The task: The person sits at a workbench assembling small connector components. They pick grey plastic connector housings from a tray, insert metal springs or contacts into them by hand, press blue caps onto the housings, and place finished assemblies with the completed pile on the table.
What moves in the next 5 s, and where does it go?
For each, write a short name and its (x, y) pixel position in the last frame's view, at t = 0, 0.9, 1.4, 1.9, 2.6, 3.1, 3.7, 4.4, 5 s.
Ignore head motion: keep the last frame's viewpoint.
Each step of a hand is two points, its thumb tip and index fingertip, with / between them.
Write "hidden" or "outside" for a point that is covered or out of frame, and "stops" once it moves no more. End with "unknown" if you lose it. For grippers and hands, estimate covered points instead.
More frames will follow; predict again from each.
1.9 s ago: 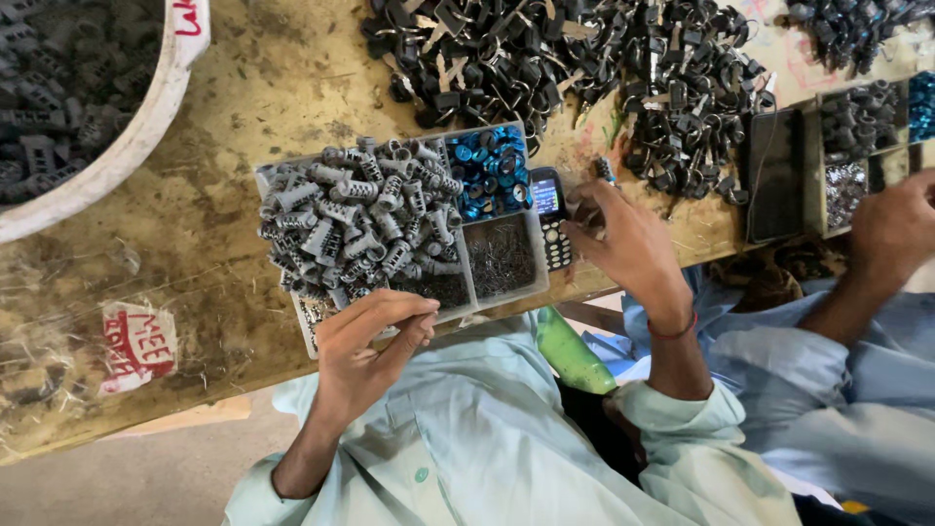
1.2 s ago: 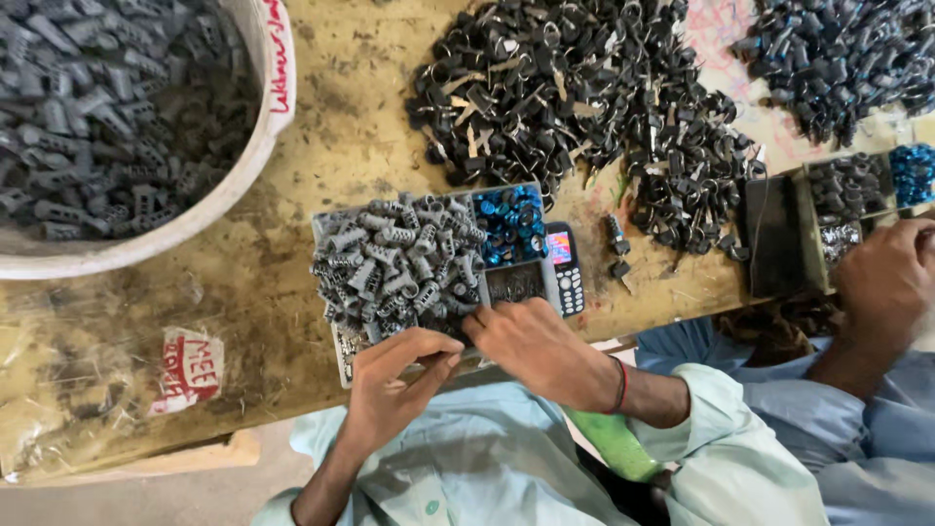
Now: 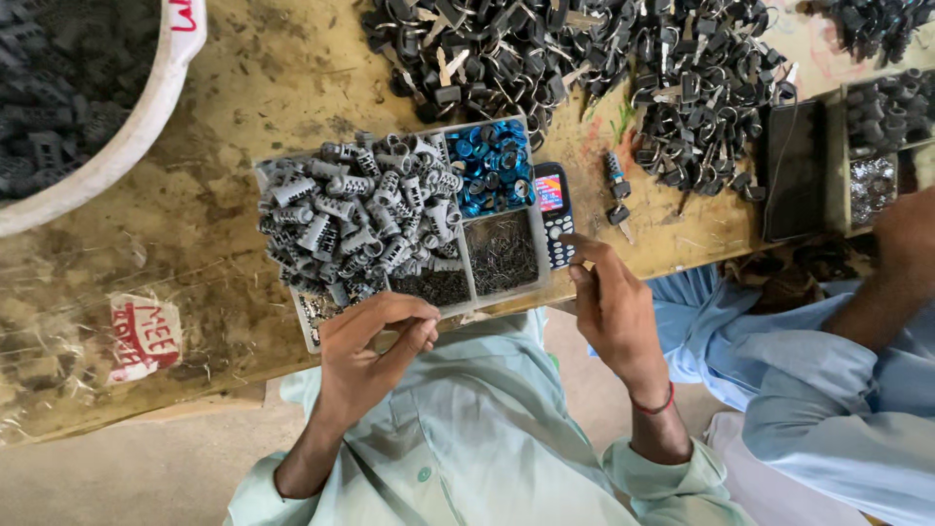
small metal spring insert: hidden hidden hidden (468, 295) hidden hidden hidden (455, 278) (461, 293)
left hand: (425, 320)/(431, 312) (429, 314)/(433, 304) (443, 312)/(446, 300) (454, 302)/(458, 286) (446, 309)/(450, 292) (450, 305)/(458, 298) (453, 300)/(456, 294) (443, 283)/(453, 280) (448, 304)/(446, 291)
right hand: (580, 266)/(580, 254) (469, 290)/(467, 283) (488, 286)/(482, 284) (485, 291)/(471, 295) (471, 305)/(467, 295) (487, 285)/(479, 263) (514, 256)/(515, 236) (468, 291)/(471, 276) (475, 301)/(475, 285)

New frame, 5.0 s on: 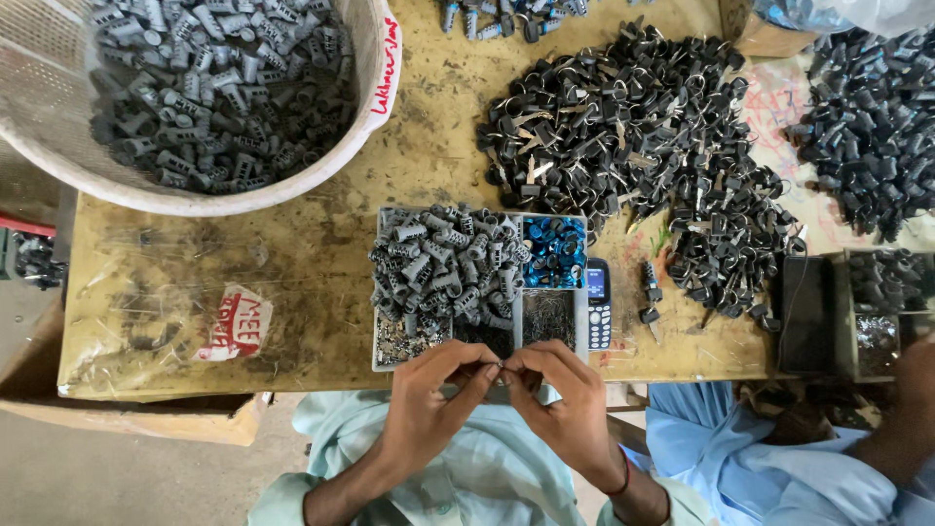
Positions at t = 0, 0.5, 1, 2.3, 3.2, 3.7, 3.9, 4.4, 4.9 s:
blue cap: hidden hidden hidden hidden hidden hidden (573, 277) (529, 359) (527, 361)
left hand: (488, 372)/(489, 361) (483, 381)/(489, 381) (490, 412)/(489, 409) (490, 377)/(480, 383) (491, 380)/(490, 368) (489, 385)/(492, 374) (486, 385)/(489, 374) (476, 397)/(498, 373) (484, 388)/(500, 354)
right hand: (510, 376)/(514, 361) (505, 390)/(500, 379) (529, 338)/(532, 323) (524, 377)/(501, 359) (566, 296)/(566, 284) (545, 275)/(551, 269) (575, 280)/(581, 267) (533, 377)/(530, 349) (516, 370)/(515, 351)

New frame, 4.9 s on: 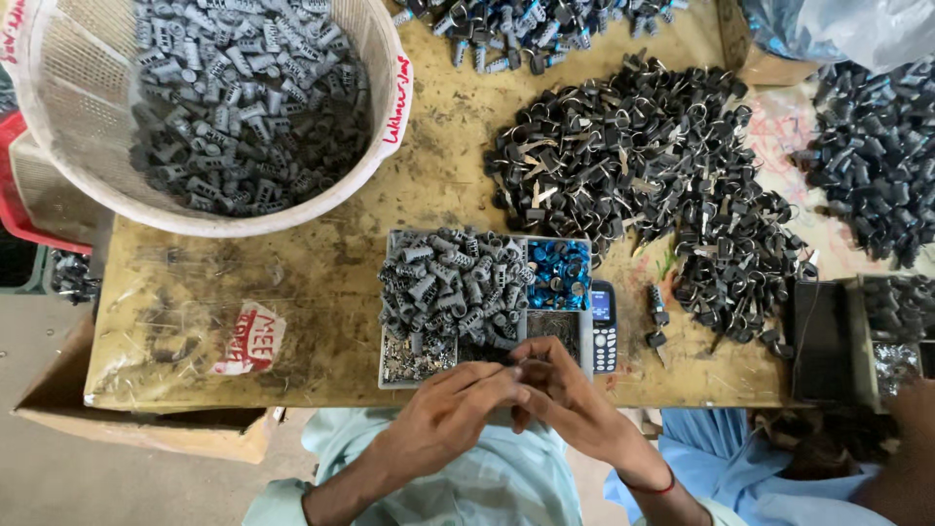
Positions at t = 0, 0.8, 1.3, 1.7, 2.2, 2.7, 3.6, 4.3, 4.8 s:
black key pair with lock cylinder: (657, 320) (672, 344) (520, 373) hidden hidden hidden hidden hidden hidden
blue cap: (535, 384) (531, 388) (512, 387) hidden hidden hidden hidden hidden hidden
left hand: (493, 410)/(508, 376) (523, 400)/(528, 374) (511, 401)/(512, 376) (485, 430)/(485, 420) (406, 388)/(421, 358) (411, 385)/(421, 361) (489, 366)/(491, 356) (493, 371)/(497, 360) (495, 377)/(503, 365)
right hand: (524, 393)/(524, 374) (662, 349)/(676, 333) (517, 429)/(538, 377) (566, 321)/(596, 281) (515, 371)/(495, 339) (506, 353)/(501, 344) (517, 360)/(505, 371) (514, 362)/(504, 370) (519, 367)/(512, 375)

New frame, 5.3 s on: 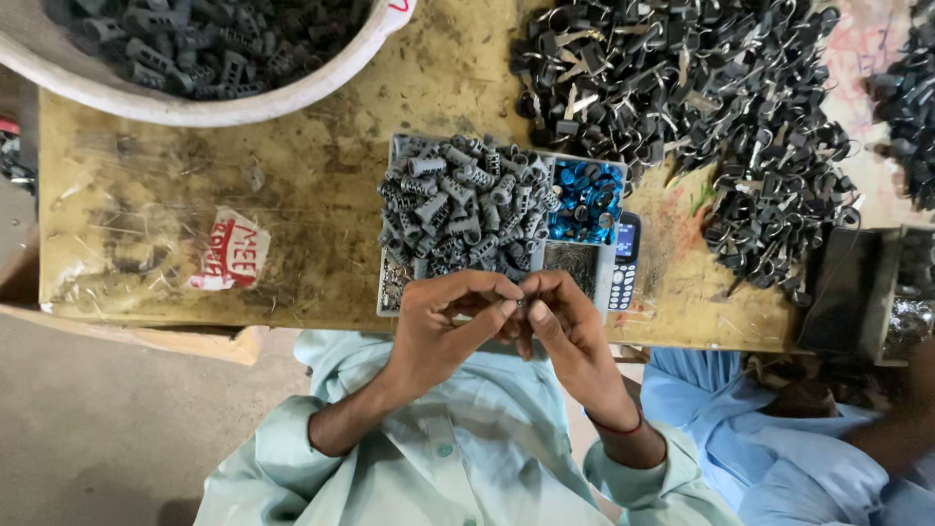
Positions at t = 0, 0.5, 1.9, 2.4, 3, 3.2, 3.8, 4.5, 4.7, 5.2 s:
small metal spring insert: (523, 302) (526, 315) (522, 317) hidden hidden hidden (514, 347) (489, 387) (489, 375) hidden
left hand: (501, 307)/(510, 291) (505, 315)/(518, 301) (506, 317)/(512, 303) (504, 322)/(513, 300) (500, 323)/(505, 315) (497, 326)/(501, 316) (502, 345)/(507, 338) (484, 384)/(490, 375) (485, 380)/(491, 378) (499, 367)/(501, 366)
right hand: (538, 307)/(525, 301) (539, 316)/(529, 315) (534, 315)/(533, 308) (529, 316)/(530, 310) (571, 305)/(571, 291) (578, 300)/(582, 288) (519, 354)/(527, 345) (497, 388)/(498, 376) (500, 386)/(504, 366) (520, 276)/(533, 255)

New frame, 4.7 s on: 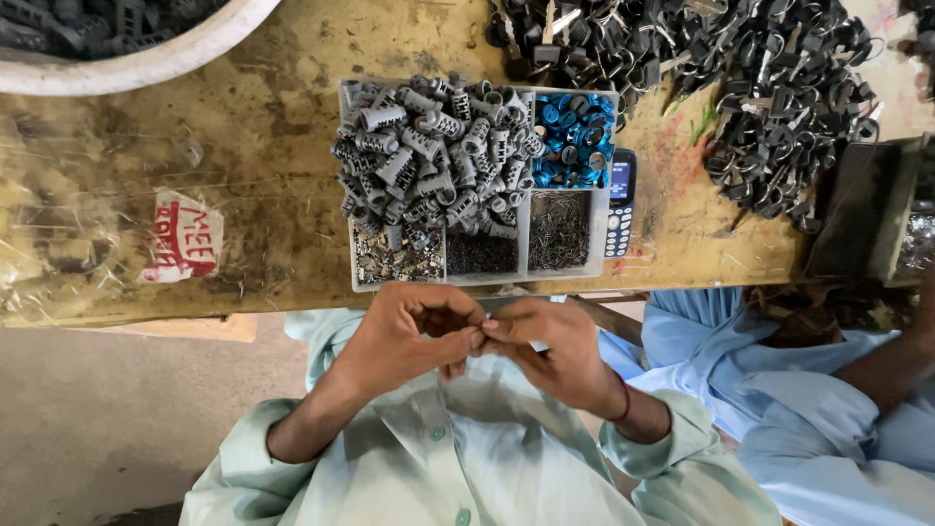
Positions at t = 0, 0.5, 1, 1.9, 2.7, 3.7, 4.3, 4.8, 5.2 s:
grey slotted housing: hidden (500, 207) (520, 297) (513, 288) (506, 300) (516, 294) (504, 284) (515, 285) (500, 288)
blue cap: hidden hidden hidden hidden hidden hidden (575, 177) (527, 285) (514, 289)
small metal spring insert: (481, 332) hidden hidden (500, 290) (492, 294) hidden hidden hidden hidden
left hand: (476, 338)/(483, 335) (490, 322)/(493, 321) (501, 306)/(494, 308) (495, 297)/(491, 301) (488, 305)/(477, 308) (499, 317)/(489, 281) (486, 303)/(502, 289) (494, 319)/(508, 299) (489, 320)/(514, 285)
right hand: (493, 341)/(495, 322) (505, 224)/(516, 201) (513, 302)/(519, 275) (521, 290)/(518, 263) (516, 299)/(507, 279) (507, 304)/(513, 273) (584, 187)/(579, 173) (546, 289)/(529, 272) (522, 300)/(518, 267)

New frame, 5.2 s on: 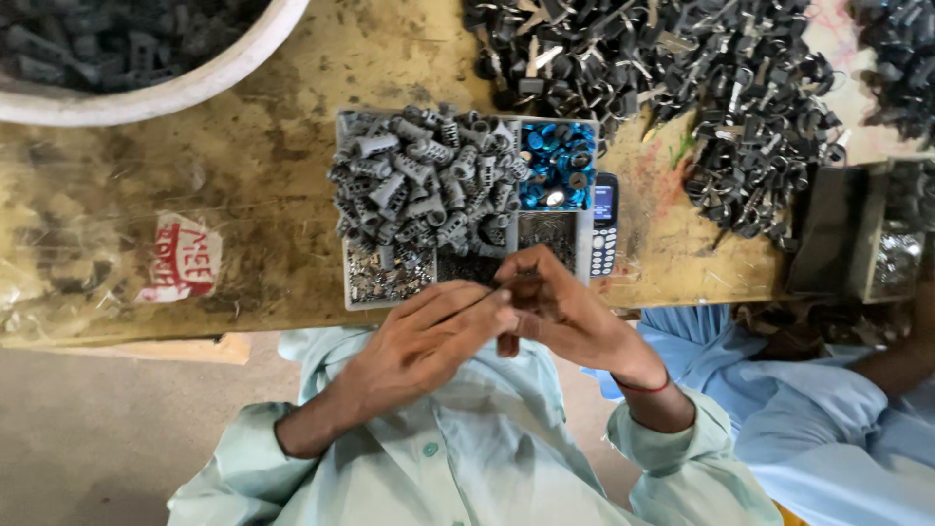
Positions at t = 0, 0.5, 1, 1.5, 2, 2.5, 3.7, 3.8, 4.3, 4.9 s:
grey slotted housing: (492, 309) (474, 314) (480, 319) (482, 323) (483, 314) (484, 303) (627, 197) stops
blue cap: (506, 310) (488, 315) (494, 319) (496, 325) (498, 317) (495, 302) (620, 216) (630, 209) stops
black-headed key pair: hidden hidden hidden (759, 195) (774, 200) (563, 291) (624, 236) stops
left hand: (481, 340)/(504, 305) (485, 324)/(487, 299) (492, 332)/(500, 303) (497, 340)/(503, 310) (493, 330)/(505, 300) (482, 319)/(495, 289) (393, 286)/(394, 269) (389, 280)/(393, 258) (396, 279)/(392, 266) (392, 278)/(396, 259)
right hand: (513, 321)/(509, 288) (714, 145)/(740, 124) (744, 157)/(751, 145) (787, 175)/(800, 152) (762, 202)/(763, 196) (543, 295)/(536, 262) (587, 250)/(579, 223) (509, 268)/(499, 253) (499, 277)/(475, 236) (482, 261)/(489, 249)

